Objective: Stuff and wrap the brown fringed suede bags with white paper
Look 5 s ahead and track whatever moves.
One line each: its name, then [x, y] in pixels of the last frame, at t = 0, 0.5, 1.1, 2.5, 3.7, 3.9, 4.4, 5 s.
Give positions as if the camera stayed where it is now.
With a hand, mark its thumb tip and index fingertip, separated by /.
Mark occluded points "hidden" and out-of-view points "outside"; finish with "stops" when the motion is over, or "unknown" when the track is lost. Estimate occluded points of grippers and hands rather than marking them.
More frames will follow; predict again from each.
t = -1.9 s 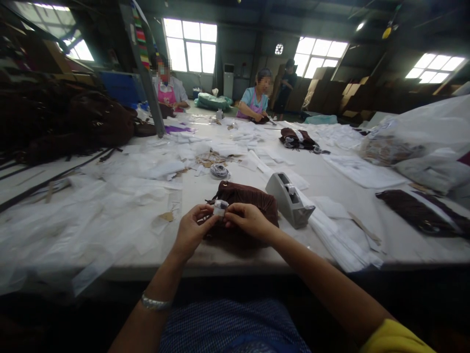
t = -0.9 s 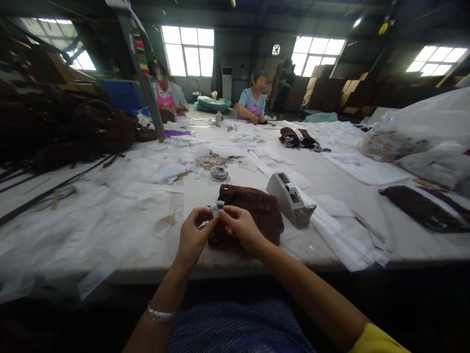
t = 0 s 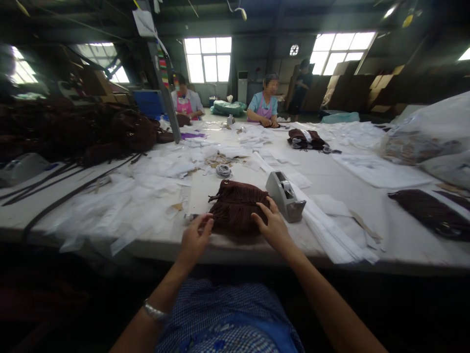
brown fringed suede bag: [238, 208] [223, 203] [223, 200] [215, 212] [215, 215] [215, 214] [217, 213] [218, 213]
left hand: [213, 222]/[211, 215] [213, 228]/[209, 218] [212, 204]/[208, 205] [202, 219]/[197, 215] [204, 221]/[196, 223] [203, 222]/[192, 224] [201, 217]/[200, 214] [200, 222]/[197, 219]
right hand: [254, 215]/[255, 204] [248, 212]/[250, 195] [242, 203]/[247, 202] [238, 217]/[240, 215] [240, 218]/[247, 217] [241, 219]/[243, 214] stops

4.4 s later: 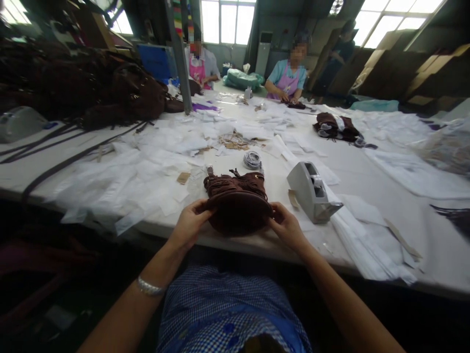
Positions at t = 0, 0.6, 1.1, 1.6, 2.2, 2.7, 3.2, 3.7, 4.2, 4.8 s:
left hand: [218, 208]/[217, 202] [217, 212]/[211, 207] [215, 214]/[209, 213] [214, 211]/[212, 204] [210, 213]/[207, 207] [210, 215]/[209, 198] [244, 226]/[260, 223] [237, 234]/[261, 220] [250, 245]/[261, 227] [222, 182]/[224, 198]
right hand: [264, 216]/[263, 210] [264, 217]/[265, 212] [268, 218]/[272, 214] [267, 218]/[267, 210] [270, 220]/[269, 213] [271, 219]/[271, 215] [270, 223]/[269, 219] [274, 227]/[268, 221] [250, 216]/[244, 199] [248, 216]/[246, 198]

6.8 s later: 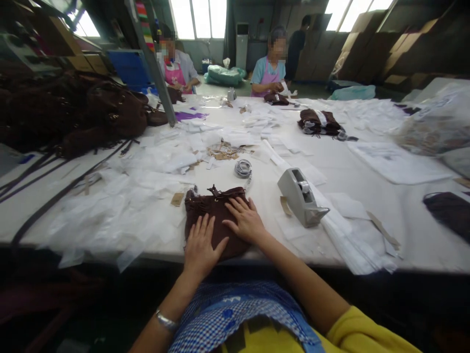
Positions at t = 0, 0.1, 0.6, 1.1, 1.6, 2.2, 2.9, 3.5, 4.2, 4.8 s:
left hand: [226, 239]/[215, 217] [223, 240]/[212, 218] [222, 240]/[213, 219] [220, 233]/[220, 215] [220, 221]/[217, 209] [222, 234]/[221, 217] [229, 236]/[229, 221] [219, 238]/[211, 217] [222, 256]/[226, 235] [214, 244]/[228, 237]
right hand: [226, 220]/[226, 204] [242, 211]/[244, 199] [221, 205]/[220, 200] [222, 236]/[216, 224] [252, 222]/[243, 221] [252, 233]/[248, 234] [259, 242]/[255, 242] [222, 229]/[225, 209] [233, 224]/[227, 215] [241, 239]/[232, 230]

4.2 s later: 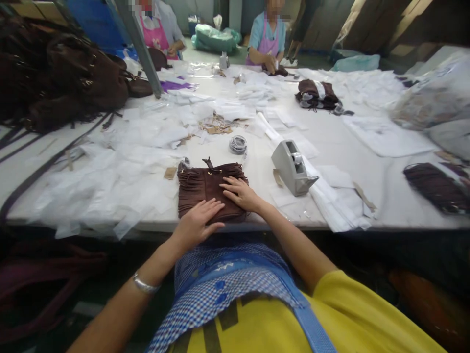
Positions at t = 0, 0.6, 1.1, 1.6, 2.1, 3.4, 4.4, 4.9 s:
brown fringed suede bag: [213, 193] [213, 189] [212, 184] [210, 182] [217, 185] [223, 181] [228, 179] [229, 190]
left hand: [217, 221]/[220, 203] [209, 211]/[222, 206] [201, 190]/[206, 181] [217, 195]/[226, 185] [215, 208]/[234, 198] [223, 196]/[237, 179] [219, 202]/[236, 184] [217, 214]/[235, 199]
right hand: [226, 193]/[221, 186] [235, 206]/[226, 199] [236, 199]/[237, 200] [229, 196]/[230, 190] [236, 204]/[234, 198] [248, 191]/[247, 191] [254, 199]/[253, 194] [263, 211]/[262, 213]

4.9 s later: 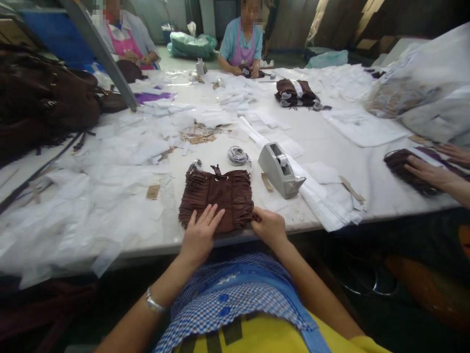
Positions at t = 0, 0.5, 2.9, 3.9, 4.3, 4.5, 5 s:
brown fringed suede bag: [217, 202] [214, 205] [219, 211] [214, 212] stops
small white paper sheet: hidden hidden [220, 202] [213, 191] [214, 192] stops
left hand: [207, 230]/[224, 211] [209, 238]/[212, 213] [206, 178]/[210, 175] [209, 196]/[212, 188] [192, 193]/[191, 190] [196, 188]/[203, 197] [208, 184]/[213, 197]
right hand: [255, 219]/[255, 221] [249, 220]/[240, 210] [220, 196]/[220, 201] [216, 180]/[213, 189] [215, 179]/[217, 191] [215, 180]/[216, 192] [216, 186]/[213, 193]

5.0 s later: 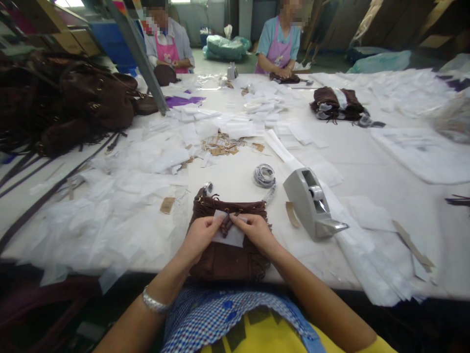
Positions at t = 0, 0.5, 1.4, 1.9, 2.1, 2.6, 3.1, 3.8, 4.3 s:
left hand: [224, 215]/[228, 228] [228, 221]/[230, 220] [226, 225]/[228, 223] [223, 232]/[227, 218] [223, 233]/[228, 217] [229, 237]/[230, 217] [231, 234]/[228, 225] [229, 237]/[223, 223] [229, 236]/[224, 223]
right hand: [233, 218]/[228, 222] [250, 212]/[237, 222] [225, 232]/[229, 232] [230, 226]/[230, 232] [225, 227]/[229, 234] [229, 226]/[228, 233] [229, 226]/[228, 236] [345, 211]/[334, 214] [345, 235]/[340, 236]

